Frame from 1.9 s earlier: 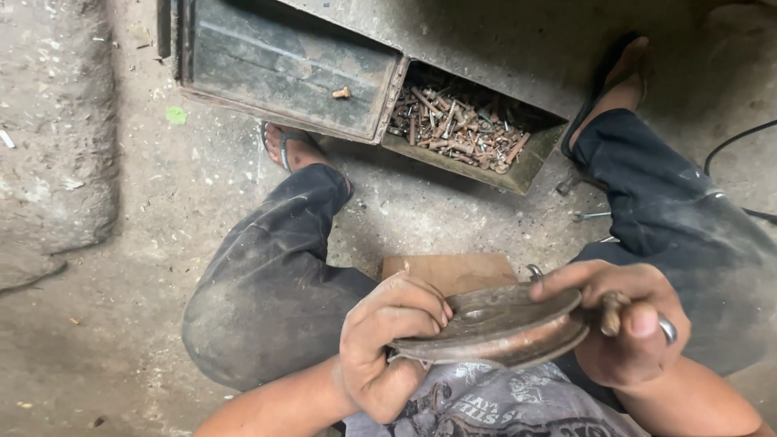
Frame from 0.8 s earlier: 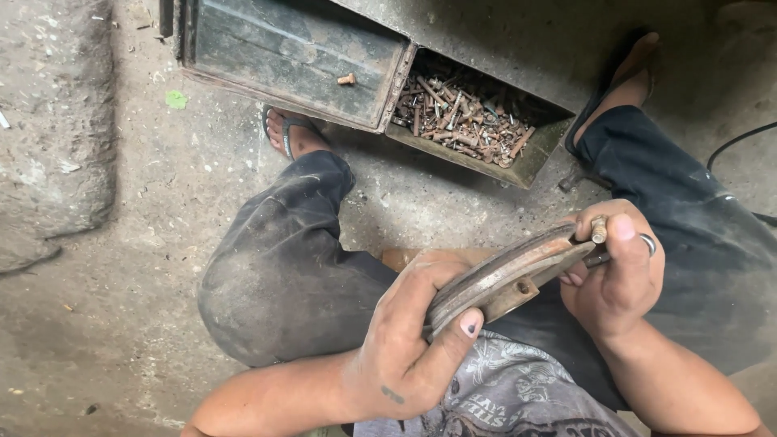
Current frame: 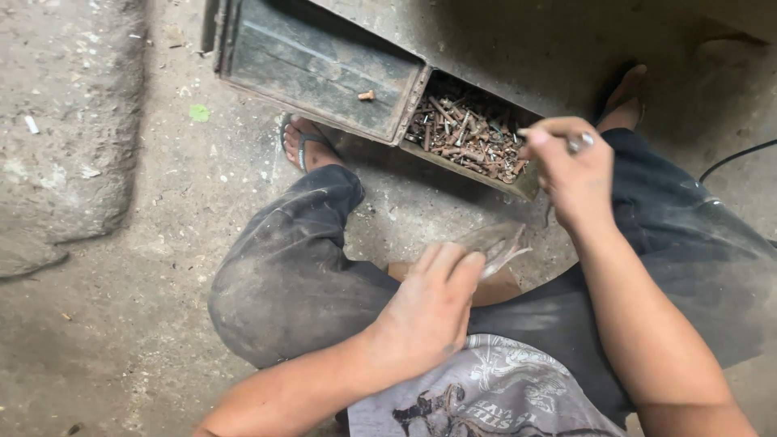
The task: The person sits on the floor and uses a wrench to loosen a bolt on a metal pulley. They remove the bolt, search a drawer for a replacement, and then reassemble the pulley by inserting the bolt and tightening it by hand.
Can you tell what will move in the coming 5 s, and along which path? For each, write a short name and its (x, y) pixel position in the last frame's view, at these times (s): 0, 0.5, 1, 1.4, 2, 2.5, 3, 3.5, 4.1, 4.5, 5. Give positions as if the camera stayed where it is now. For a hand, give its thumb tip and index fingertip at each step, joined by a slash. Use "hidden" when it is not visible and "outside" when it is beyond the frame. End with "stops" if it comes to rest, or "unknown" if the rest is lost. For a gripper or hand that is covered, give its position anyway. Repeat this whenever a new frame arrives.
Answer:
rusty metal pulley: (492, 252) (378, 265) (375, 258) (480, 207) (681, 48) (694, 84) (660, 95) (626, 65) (622, 82) (613, 87) (618, 92)
short rusty hex bolt: (524, 132) (397, 64) stops
slim steel wrench: (549, 212) (457, 177) (493, 227) (467, 219) stops
left hand: (458, 296)/(476, 268) (423, 275)/(424, 260) (424, 244)/(425, 232) (455, 224)/(469, 200) (446, 106)/(442, 96) (450, 107)/(419, 89) (485, 138)/(486, 130) (446, 144)/(443, 138) (490, 155)/(495, 148) (496, 162)/(497, 159) (504, 150)/(514, 141)
right hand: (529, 133)/(524, 138) (406, 103)/(413, 113) (450, 211)/(456, 215) (492, 226)/(488, 174) (699, 52)/(740, 41) (694, 107)/(708, 90) (661, 117)/(666, 108) (646, 93)/(643, 78) (646, 105)/(645, 97) (643, 107)/(641, 104) (640, 117)/(643, 113)

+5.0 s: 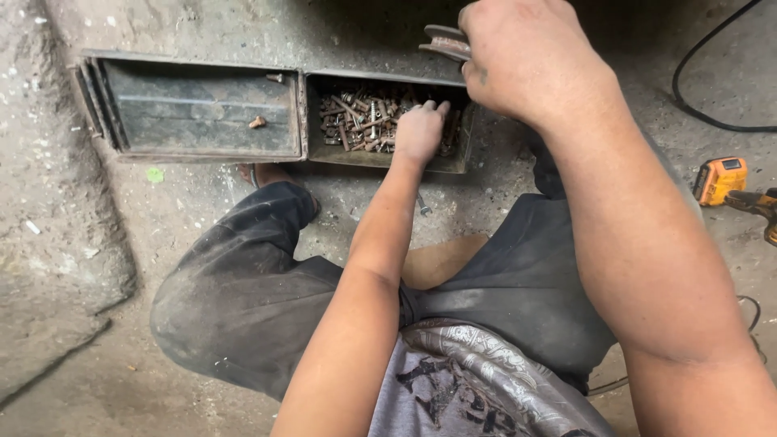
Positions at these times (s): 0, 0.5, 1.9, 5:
rusty metal pulley: (450, 44) (468, 47) outside hidden
left hand: (435, 117)/(445, 105) (449, 114)/(451, 113) (418, 81)/(396, 58) (390, 101)/(341, 85)
right hand: (482, 62)/(487, 56) (505, 68)/(510, 64) outside unknown

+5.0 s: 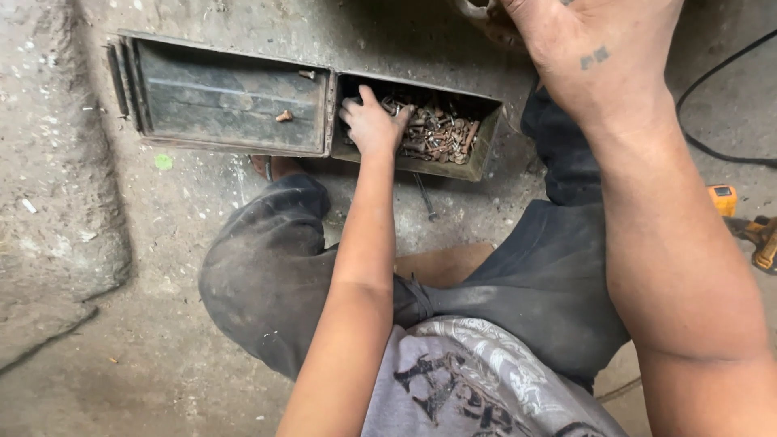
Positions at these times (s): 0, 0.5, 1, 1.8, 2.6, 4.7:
rusty metal pulley: hidden hidden outside hidden outside (493, 18)
left hand: (409, 111)/(363, 92) (396, 111)/(364, 98) (422, 125)/(418, 106) (387, 124)/(373, 112) (485, 132)/(480, 126) (417, 117)/(402, 106)

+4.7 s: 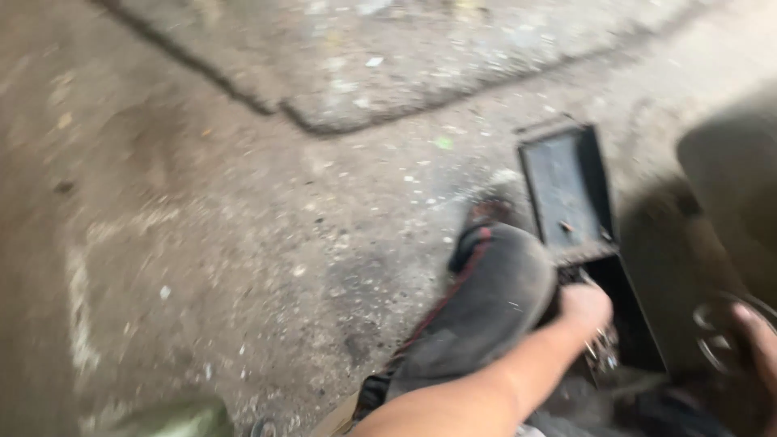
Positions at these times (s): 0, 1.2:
rusty metal pulley: (728, 334) outside
left hand: (593, 310)/(585, 293) (597, 335)/(590, 338)
right hand: (748, 314)/(750, 326) outside

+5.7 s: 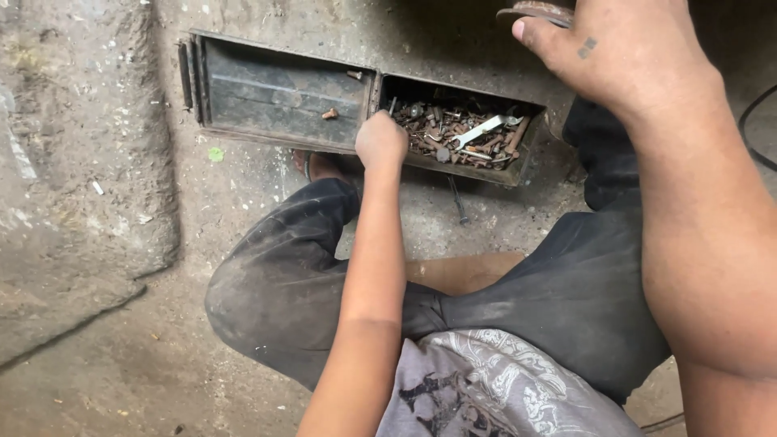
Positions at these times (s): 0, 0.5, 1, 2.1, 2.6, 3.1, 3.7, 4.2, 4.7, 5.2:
rusty metal pulley: hidden hidden hidden outside outside (555, 4) (532, 6) (468, 92) (458, 97) (456, 105)
small hex bolt: hidden hidden hidden (325, 117) (353, 85) (352, 82) (387, 87) (387, 124) (402, 131) (400, 126)
left hand: (390, 133)/(393, 129) (469, 169)/(464, 146) (435, 118)/(427, 126) (335, 119)/(330, 113) (345, 92)/(332, 76) (357, 90)/(344, 82) (392, 103)/(382, 80) (376, 135)/(381, 95) (399, 144)/(387, 113) (397, 132)/(389, 117)

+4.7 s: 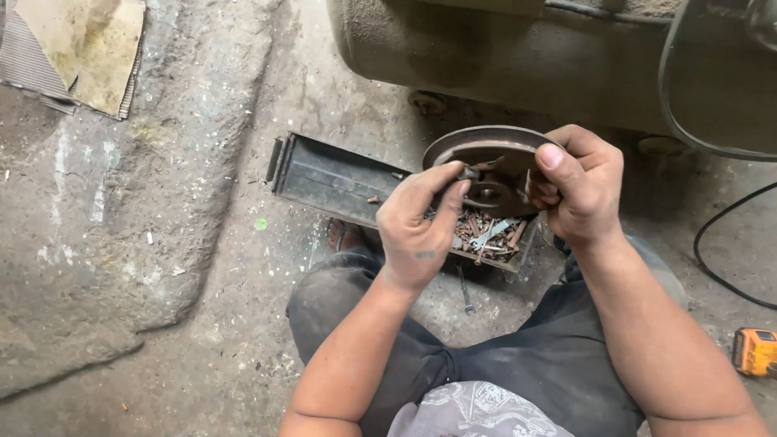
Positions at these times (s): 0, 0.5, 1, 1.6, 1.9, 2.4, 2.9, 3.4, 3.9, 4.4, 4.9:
rusty metal pulley: (492, 172) (491, 175) (498, 173) (502, 169) (495, 167) (500, 162) (499, 159) (506, 156) stops
small hex bolt: (469, 174) (466, 173) (480, 170) (485, 160) (483, 159) (486, 152) (485, 148) (492, 145) stops
left hand: (465, 182)/(462, 163) (463, 177)/(460, 167) (473, 173)/(474, 164) (482, 162)/(475, 155) (481, 159)/(468, 154) (479, 152)/(469, 144) (479, 148)/(470, 138) (486, 143)/(474, 130) (485, 148)/(479, 134) stops
right hand: (542, 146)/(532, 156) (530, 153)/(521, 159) (532, 150)/(524, 157) (530, 142)/(524, 153) (521, 144)/(517, 150) (528, 137)/(523, 146) (524, 137)/(524, 144) (535, 133)/(533, 140) (543, 131)/(541, 142) (542, 137)/(543, 154) (541, 138)/(542, 154)

